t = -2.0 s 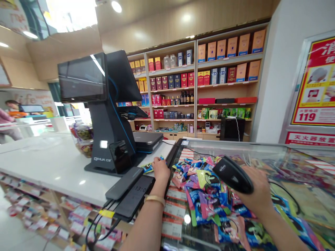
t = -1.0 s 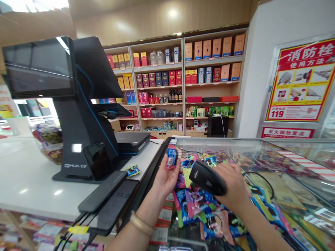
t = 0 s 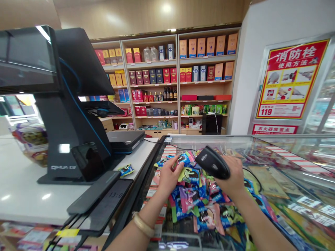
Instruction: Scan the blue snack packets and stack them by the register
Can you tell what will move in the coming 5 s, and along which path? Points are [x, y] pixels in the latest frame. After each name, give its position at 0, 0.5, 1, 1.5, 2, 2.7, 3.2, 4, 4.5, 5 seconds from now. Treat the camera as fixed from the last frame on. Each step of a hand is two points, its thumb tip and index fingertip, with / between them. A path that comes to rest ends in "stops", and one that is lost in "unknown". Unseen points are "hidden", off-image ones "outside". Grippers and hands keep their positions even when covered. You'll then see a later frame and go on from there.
black barcode scanner: [213, 162] [212, 164] [210, 165] [208, 164] [201, 169] [201, 169] [241, 139] [221, 181] [213, 166] [218, 163]
blue and green snack packet: [126, 170] [126, 170] [129, 172] [150, 148] [168, 154] [171, 158] hidden hidden hidden hidden
pile of colorful snack packets: [198, 192] [198, 192] [198, 192] [198, 192] [198, 192] [198, 192] [208, 187] [199, 184] [194, 172] [193, 172]
left hand: [183, 164]/[182, 157] [168, 158]/[169, 149] [131, 175]/[132, 168] [150, 149]/[147, 142] [167, 158]/[161, 149] [173, 162]/[169, 151] [189, 178]/[182, 154] [195, 221]/[188, 173] [192, 195]/[188, 160] [171, 159]/[165, 152]
right hand: [214, 168]/[215, 166] [212, 169]/[214, 167] [209, 169]/[213, 167] [207, 169]/[211, 168] [205, 175]/[205, 172] [204, 175]/[206, 174] [239, 148]/[244, 143] [232, 191]/[229, 179] [221, 174]/[218, 165] [224, 171]/[224, 162]

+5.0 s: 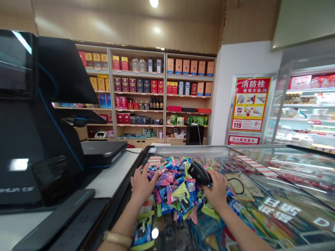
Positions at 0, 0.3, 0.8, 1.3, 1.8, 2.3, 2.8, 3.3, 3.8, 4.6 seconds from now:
black barcode scanner: [199, 174] [201, 175] [203, 174] [195, 163] [191, 175] [186, 182] [185, 181] [191, 178] [196, 176] [194, 177]
blue and green snack packet: [143, 231] [143, 231] [146, 229] [152, 176] [154, 174] [158, 172] [159, 172] [125, 175] [106, 187] [103, 191]
left hand: [156, 172]/[149, 165] [155, 176]/[151, 171] outside/[155, 210] [156, 172]/[158, 168] [154, 173]/[152, 167] [159, 175]/[155, 168] [160, 176]/[155, 169] [126, 175]/[124, 175] [104, 184]/[108, 178] [146, 189]/[146, 179]
right hand: [205, 181]/[205, 172] [205, 182]/[207, 174] [207, 182]/[208, 173] [201, 169]/[200, 161] [198, 181]/[192, 167] [192, 186]/[189, 183] [192, 186]/[189, 183] [195, 183]/[193, 179] [199, 182]/[197, 177] [198, 182]/[196, 178]

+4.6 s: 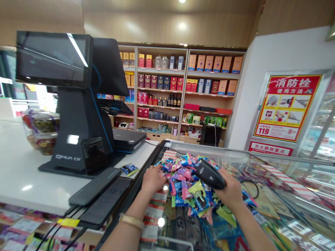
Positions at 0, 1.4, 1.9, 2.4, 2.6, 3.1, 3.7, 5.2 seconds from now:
black barcode scanner: [210, 175] [200, 181] [205, 179] [207, 178] [207, 177] [206, 177] [207, 175] [204, 180]
blue and pink snack packet: [164, 169] [172, 162] [133, 162] [129, 164] [126, 164] stops
blue and pink snack packet: hidden hidden hidden hidden hidden [173, 163] [175, 162] [160, 154]
left hand: [162, 177]/[162, 168] [168, 163]/[173, 163] [136, 162]/[137, 162] [136, 166]/[137, 158] [134, 165]/[134, 158] [177, 166]/[174, 159] [178, 164]/[174, 157] [158, 156]/[160, 155]
right hand: [215, 182]/[212, 177] [204, 185]/[202, 182] [210, 184]/[207, 181] [212, 183]/[209, 179] [212, 183]/[209, 179] [212, 183]/[209, 178] [214, 182]/[210, 178] [210, 185]/[206, 180]

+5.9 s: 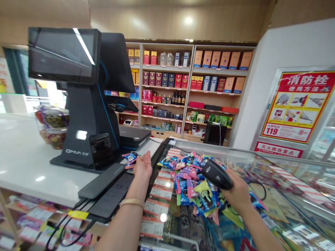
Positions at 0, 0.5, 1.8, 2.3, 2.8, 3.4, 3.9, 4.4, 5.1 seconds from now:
black barcode scanner: [217, 175] [222, 171] [218, 174] [209, 179] [213, 178] [218, 176] stops
blue and green snack packet: hidden hidden [179, 159] [180, 161] [167, 154] [136, 155] [133, 155] stops
blue and pink snack packet: hidden hidden hidden hidden hidden hidden [170, 161] [174, 164] [174, 154]
left hand: [140, 157]/[142, 152] [199, 196]/[206, 172] [185, 164]/[182, 159] [184, 167]/[183, 158] [172, 158]/[170, 155] [138, 157]/[139, 155] [167, 166]/[169, 155] [167, 171]/[173, 161] [172, 155]/[172, 156]
right hand: [222, 181]/[219, 177] [225, 177]/[224, 173] [223, 179]/[221, 175] [216, 183]/[212, 179] [218, 183]/[215, 179] [222, 181]/[220, 177] stops

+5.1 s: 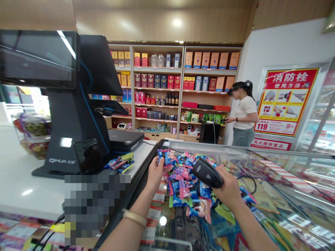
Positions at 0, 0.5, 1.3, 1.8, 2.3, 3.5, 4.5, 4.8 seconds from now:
black barcode scanner: [208, 174] [205, 175] [208, 175] [209, 176] [209, 176] [201, 178] [205, 177] [208, 174]
blue and pink snack packet: [161, 156] [169, 161] [149, 154] [131, 164] [127, 163] [127, 163] hidden hidden
blue and pink snack packet: hidden hidden hidden hidden hidden [166, 159] [133, 156] [127, 161]
left hand: [164, 157]/[164, 158] [173, 162]/[171, 157] [154, 157]/[152, 156] [134, 161]/[135, 159] unknown
right hand: [212, 178]/[210, 175] [211, 180]/[208, 176] [212, 181]/[210, 176] [212, 181]/[210, 177] [212, 182]/[210, 177] [207, 182]/[203, 177] [209, 181]/[207, 177] [212, 179]/[210, 176]

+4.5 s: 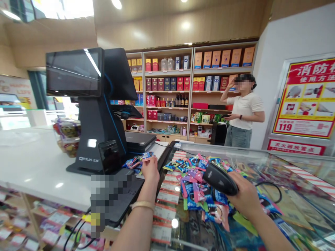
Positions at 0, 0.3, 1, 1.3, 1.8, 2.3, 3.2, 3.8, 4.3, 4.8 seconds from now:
black barcode scanner: [220, 180] [223, 178] [236, 168] [237, 168] [269, 163] [211, 176] [223, 177] [221, 175] [221, 175] [219, 177]
blue and pink snack packet: hidden hidden [196, 172] [192, 168] [187, 161] [184, 159] [142, 160] stops
blue and green snack packet: hidden hidden hidden hidden hidden hidden [169, 167] [173, 165] [173, 166] [173, 158]
left hand: [155, 157]/[151, 158] [153, 159]/[150, 159] [201, 178]/[195, 164] [196, 168]/[194, 162] [181, 161]/[183, 160] [183, 162]/[181, 156] [153, 155]/[154, 155] [172, 172]/[173, 166] [172, 170]/[174, 169] [174, 159]/[170, 160]
right hand: [226, 185]/[223, 180] [228, 183]/[226, 179] [241, 175]/[239, 169] [241, 175]/[239, 170] [261, 170]/[267, 166] [218, 182]/[214, 177] [227, 183]/[224, 177] [228, 182]/[225, 177] [228, 182]/[224, 176] [225, 183]/[222, 178]

